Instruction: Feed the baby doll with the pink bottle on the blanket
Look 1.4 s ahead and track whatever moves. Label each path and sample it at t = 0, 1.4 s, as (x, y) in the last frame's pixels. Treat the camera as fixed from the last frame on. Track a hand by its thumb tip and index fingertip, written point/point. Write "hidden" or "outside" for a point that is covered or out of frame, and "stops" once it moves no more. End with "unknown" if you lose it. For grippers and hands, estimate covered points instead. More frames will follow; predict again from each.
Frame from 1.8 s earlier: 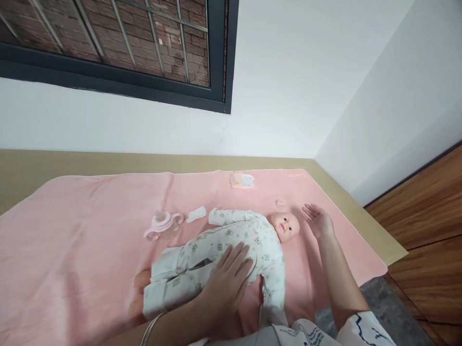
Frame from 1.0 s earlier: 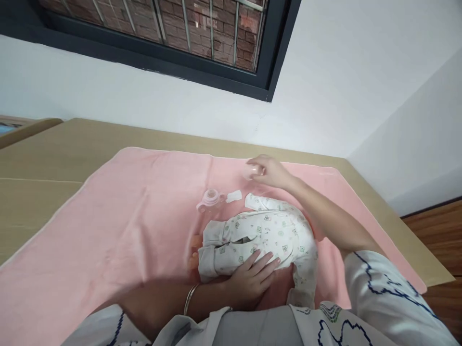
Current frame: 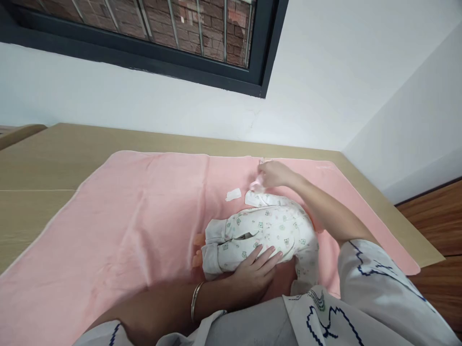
pink baby bottle with handles: (258, 183) (302, 183)
right hand: (260, 185)/(260, 178) (323, 203)/(329, 192)

